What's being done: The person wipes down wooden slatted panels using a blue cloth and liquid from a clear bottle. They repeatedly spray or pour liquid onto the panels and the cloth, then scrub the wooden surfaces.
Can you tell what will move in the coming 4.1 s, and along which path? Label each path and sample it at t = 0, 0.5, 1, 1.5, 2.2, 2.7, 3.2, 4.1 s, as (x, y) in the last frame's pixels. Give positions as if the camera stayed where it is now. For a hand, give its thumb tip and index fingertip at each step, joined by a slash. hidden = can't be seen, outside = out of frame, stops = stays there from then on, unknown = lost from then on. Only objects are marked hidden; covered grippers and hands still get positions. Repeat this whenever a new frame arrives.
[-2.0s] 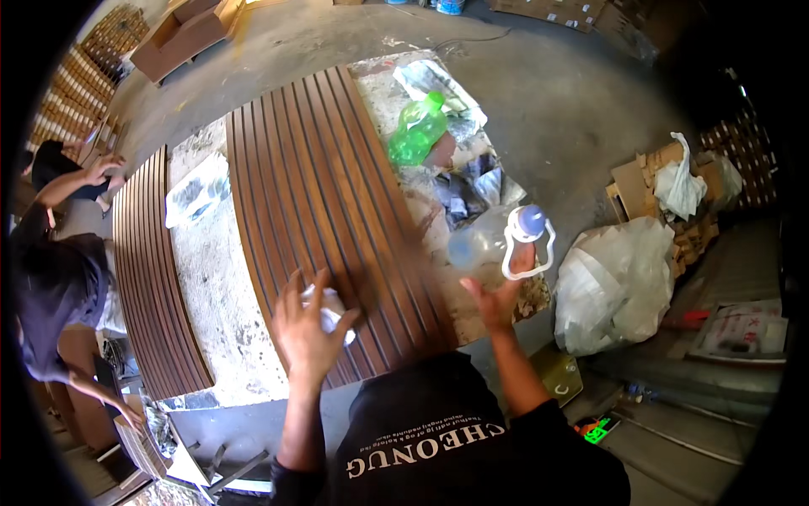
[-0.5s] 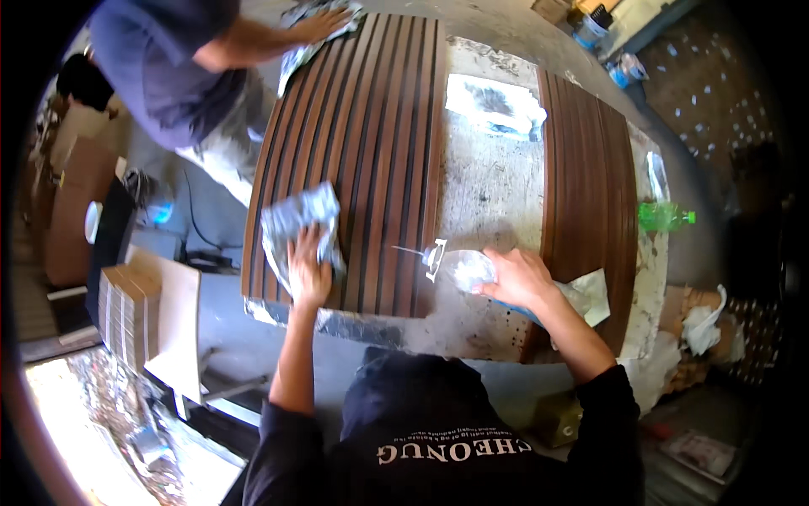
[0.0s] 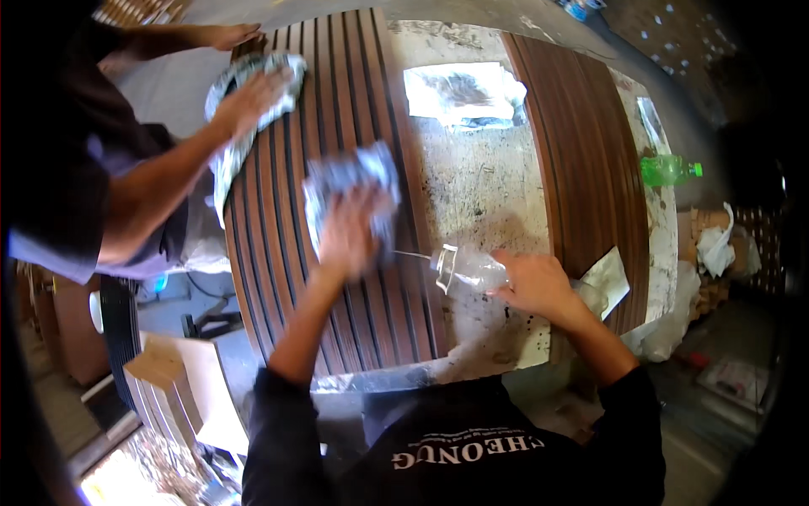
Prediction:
blue cloth: (351, 196) (331, 140) (339, 317) (353, 193) (390, 202) (311, 285) (269, 271) (278, 217)
clear plastic bottle with white handle: (493, 276) (500, 291) (486, 338) (500, 353) (493, 396) (434, 397) (402, 370) (436, 351)
left hand: (377, 234)/(383, 190) (356, 172)/(363, 127) (324, 320)/(320, 296) (361, 223)/(367, 203) (397, 244)/(397, 229) (302, 274)/(298, 278) (271, 278)/(273, 255) (306, 290)/(308, 269)
right hand: (494, 293)/(502, 261) (497, 307)/(504, 271) (472, 354)/(481, 318) (486, 365)/(507, 337) (472, 400)/(494, 374) (413, 400)/(428, 380) (375, 371)/(388, 349) (419, 363)/(419, 328)

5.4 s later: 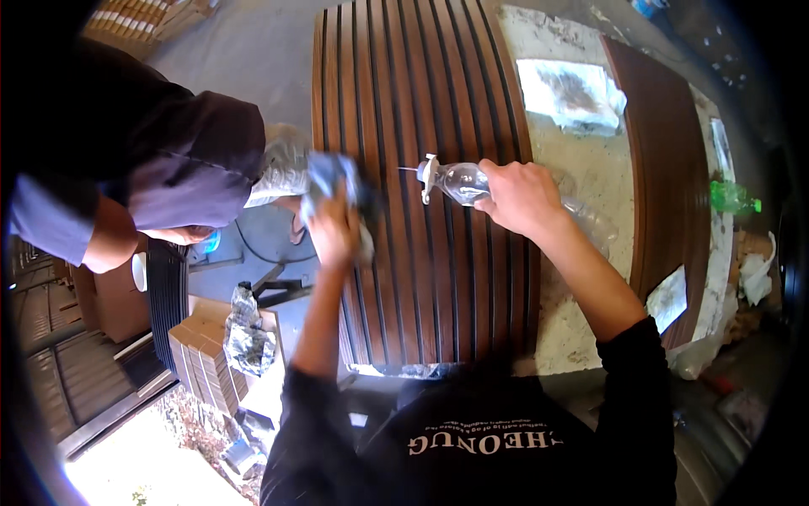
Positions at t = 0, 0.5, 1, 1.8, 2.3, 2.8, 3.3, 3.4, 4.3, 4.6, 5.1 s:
blue cloth: (338, 200) (403, 223) (347, 207) (391, 76) (486, 162) (456, 79) (458, 53) (436, 16) (412, 20) (417, 17) (448, 44)
clear plastic bottle with white handle: (496, 188) (503, 166) (484, 185) (559, 176) (596, 223) (579, 157) (570, 77) (561, 58) (531, 32) (548, 65) (566, 112)
left hand: (351, 219)/(346, 192) (396, 210)/(405, 184) (351, 219)/(353, 181) (415, 108)/(422, 85) (488, 149)/(502, 140) (466, 99)/(479, 82) (461, 50)/(470, 29) (437, 21)/(439, 7) (409, 18)/(407, 16) (427, 11)/(425, 7) (455, 43)/(456, 38)
right hand: (483, 206)/(493, 183) (485, 177)/(498, 156) (456, 187)/(464, 161) (544, 183)/(561, 164) (578, 224)/(595, 210) (564, 160)/(579, 149) (547, 75)/(560, 66) (545, 59)/(558, 49) (513, 33)/(520, 20) (538, 72)/(550, 57) (560, 112)/(576, 100)

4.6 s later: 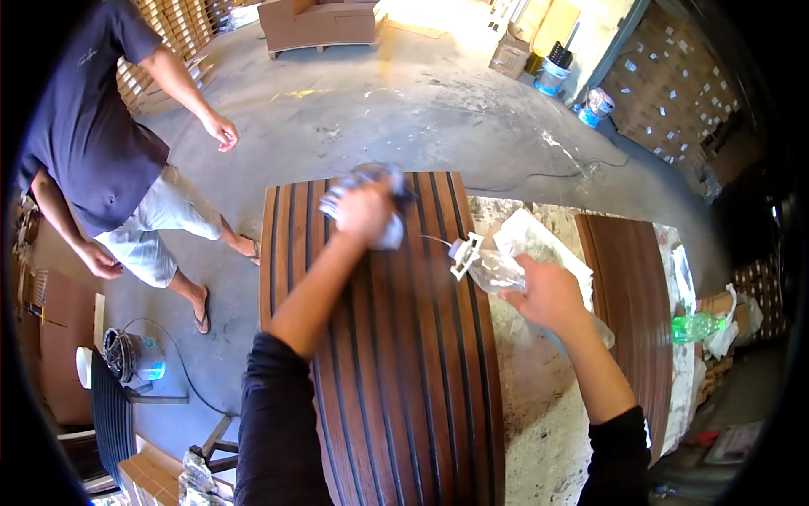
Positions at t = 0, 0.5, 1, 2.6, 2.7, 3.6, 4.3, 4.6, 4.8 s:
blue cloth: (370, 202) (404, 244) (295, 250) (329, 375) (327, 393) outside (344, 447) (335, 281) (319, 235)
clear plastic bottle with white handle: (518, 282) (533, 336) (439, 295) (482, 286) (478, 298) outside (612, 410) (613, 435) (622, 452)
left hand: (382, 195)/(380, 188) (412, 243)/(413, 235) (301, 273)/(298, 244) (331, 381)/(338, 342) (334, 420)/(342, 379) outside (355, 452)/(356, 430) (352, 284)/(348, 257) (334, 235)/(330, 211)
right hand: (507, 294)/(520, 268) (527, 340)/(544, 316) (441, 309)/(446, 282) (450, 290)/(460, 271) (453, 305)/(464, 285) outside/(500, 487) (614, 409)/(631, 391) (574, 464)/(598, 452) (499, 464)/(514, 462)

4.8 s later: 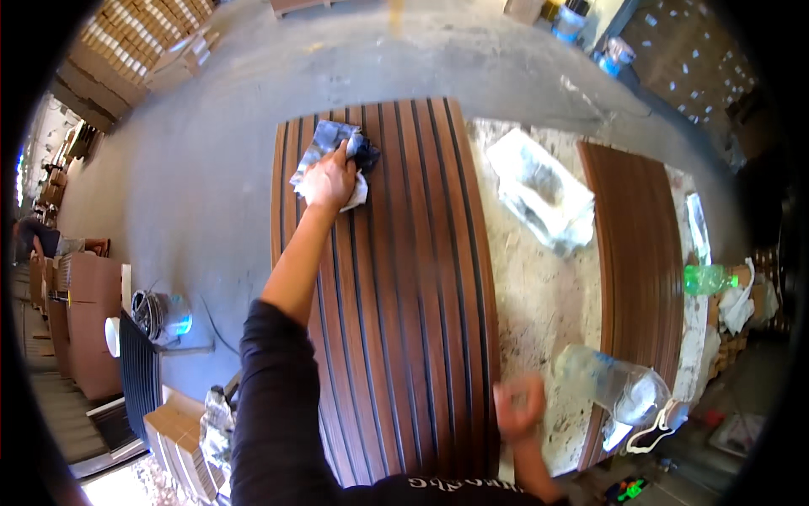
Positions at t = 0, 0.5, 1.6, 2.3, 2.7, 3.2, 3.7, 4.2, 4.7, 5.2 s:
blue cloth: (335, 162) (342, 198) (355, 211) (356, 130) (379, 423) (365, 327) (400, 444) (388, 260) (398, 448) (401, 326)
left hand: (348, 161)/(345, 141) (354, 199)/(357, 175) (369, 220)/(373, 187) (371, 123)/(363, 115) (383, 432)/(388, 407) (377, 327)/(368, 299) (403, 439)/(406, 417) (399, 245)/(381, 238) (405, 450)/(406, 432) (411, 318)/(405, 298)
right hand: (495, 387)/(511, 388) (484, 205)/(508, 183) (489, 202)/(499, 179) (488, 208)/(495, 182) (479, 231)/(503, 204) (484, 331)/(501, 300) (479, 323)/(491, 293) (476, 339)/(488, 309) (470, 330)/(484, 300) (477, 324)/(491, 297)

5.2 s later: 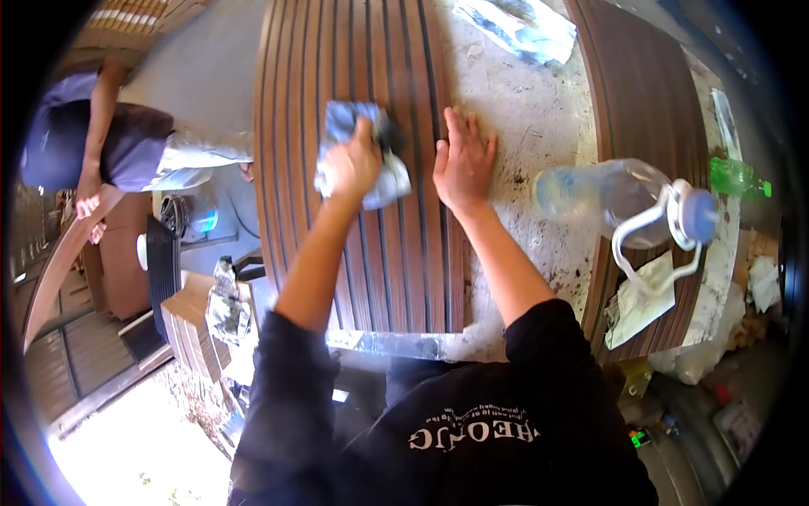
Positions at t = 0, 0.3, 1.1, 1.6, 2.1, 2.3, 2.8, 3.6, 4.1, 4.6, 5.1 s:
blue cloth: (363, 152) (375, 322) (386, 235) (379, 299) (383, 187) (371, 301) (374, 176) (300, 311) (383, 331) (376, 281) (350, 153)
wooden slatted panel with black grooves: (356, 152) (356, 152) (356, 152) (356, 152) (356, 152) (356, 152) (356, 152) (364, 199) (368, 193) (369, 173) (369, 173)
left hand: (373, 143)/(366, 122) (391, 325)/(390, 314) (401, 230)/(398, 215) (394, 293)/(394, 282) (401, 187)/(396, 169) (383, 300)/(381, 284) (386, 170)/(381, 154) (288, 311)/(281, 310) (392, 327)/(392, 315) (386, 272)/(385, 265) (354, 132)/(350, 123)
right hand: (441, 143)/(451, 109) (451, 155)/(464, 120) (470, 165)/(476, 131) unknown

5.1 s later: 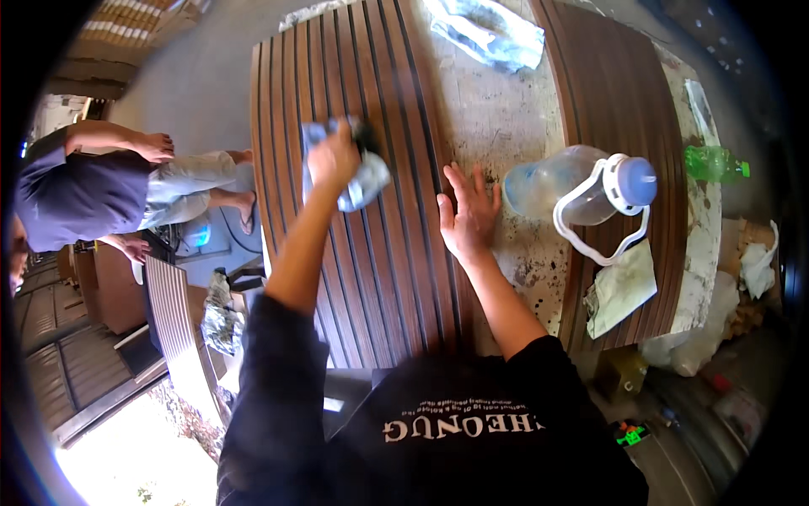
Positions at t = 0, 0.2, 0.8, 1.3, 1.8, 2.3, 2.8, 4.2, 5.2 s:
blue cloth: (345, 162) (366, 284) (358, 158) (367, 215) (388, 317) (380, 140) (404, 357) (325, 416) (325, 312)
clear plastic bottle with white handle: (575, 185) (575, 185) (575, 185) (575, 185) (575, 185) (575, 185) (575, 185) (562, 180) (499, 380)
left hand: (349, 143)/(345, 135) (370, 274)/(371, 269) (363, 146)/(358, 137) (372, 199)/(370, 194) (393, 313)/(401, 293) (369, 101)/(366, 101) (415, 352)/(412, 352) (296, 445)/(292, 409) (327, 322)/(326, 306)
right hand: (442, 196)/(450, 168) (445, 193)/(454, 165) (448, 193)/(460, 162) (455, 210)/(465, 177) (449, 201)/(463, 168) (453, 202)/(464, 170) (457, 267)/(490, 226) (534, 180)/(586, 119) (496, 396)/(505, 350)

